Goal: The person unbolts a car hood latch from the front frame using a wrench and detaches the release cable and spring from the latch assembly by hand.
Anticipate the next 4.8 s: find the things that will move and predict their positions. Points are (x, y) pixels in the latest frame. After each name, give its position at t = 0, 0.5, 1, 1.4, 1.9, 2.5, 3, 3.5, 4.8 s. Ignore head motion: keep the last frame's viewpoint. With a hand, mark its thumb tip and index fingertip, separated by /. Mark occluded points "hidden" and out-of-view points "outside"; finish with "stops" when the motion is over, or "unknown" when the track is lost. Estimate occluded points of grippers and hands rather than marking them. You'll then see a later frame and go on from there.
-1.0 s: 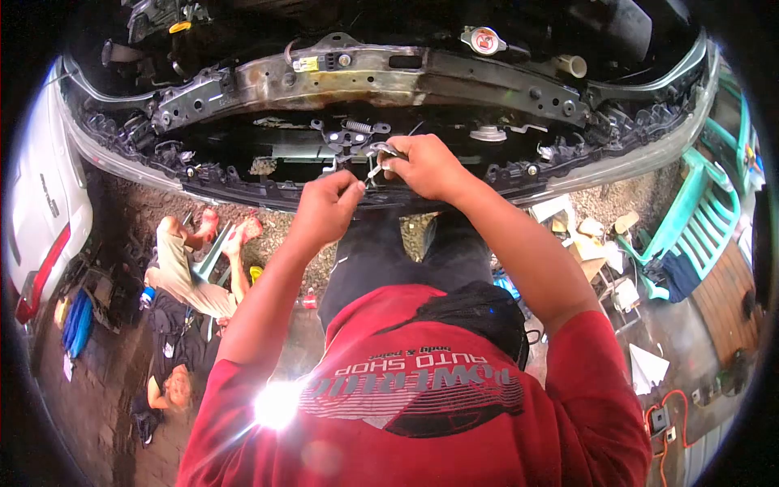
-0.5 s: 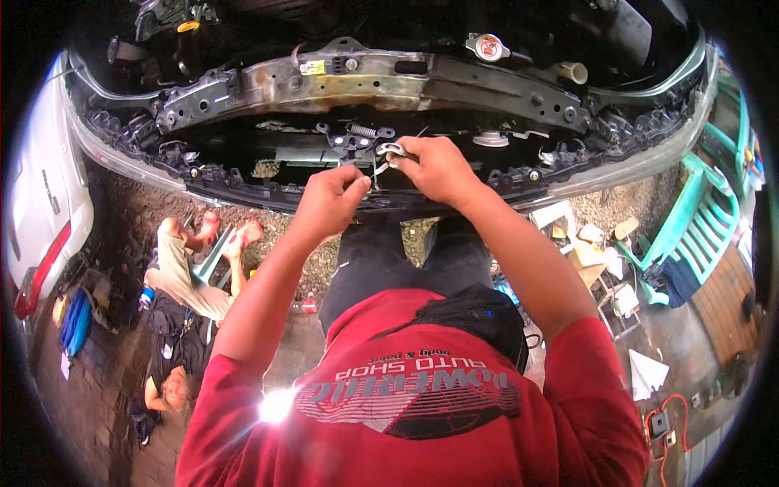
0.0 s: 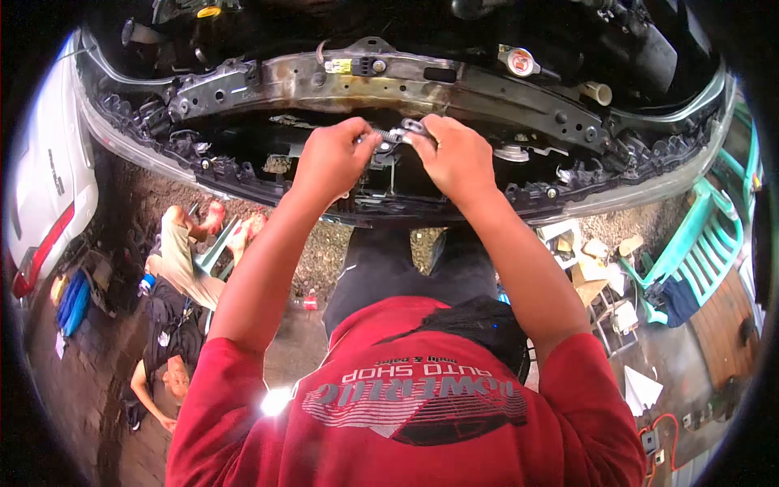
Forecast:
left hand: (376, 141)/(367, 141) (348, 139)/(343, 125) (358, 153)/(358, 135) (373, 137)/(375, 122) (392, 150)/(398, 124) (399, 166)/(390, 124) (398, 167)/(385, 125) (402, 169)/(390, 131) (402, 172)/(382, 129)
right hand: (413, 139)/(426, 133) (427, 139)/(429, 135) (430, 141)/(427, 134) (426, 138)/(426, 129) (430, 147)/(433, 137) stops

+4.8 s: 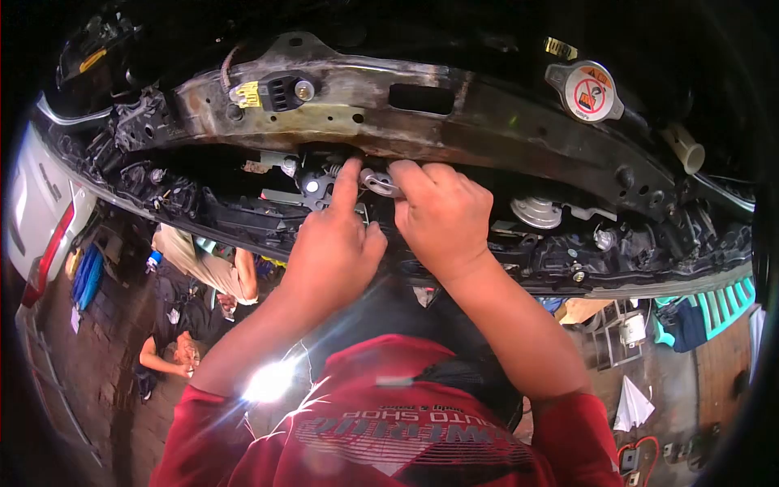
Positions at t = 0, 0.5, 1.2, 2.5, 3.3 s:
metal locking pliers: (382, 184) (397, 181) (423, 181) (427, 200) hidden
left hand: (369, 235)/(344, 165) (379, 236)/(356, 169) (379, 238)/(359, 173) (389, 236)/(390, 173) (337, 227)/(342, 171)
right hand: (406, 195)/(403, 174) (418, 193)/(416, 176) (431, 190)/(435, 181) (453, 215)/(435, 182) (442, 224)/(403, 180)

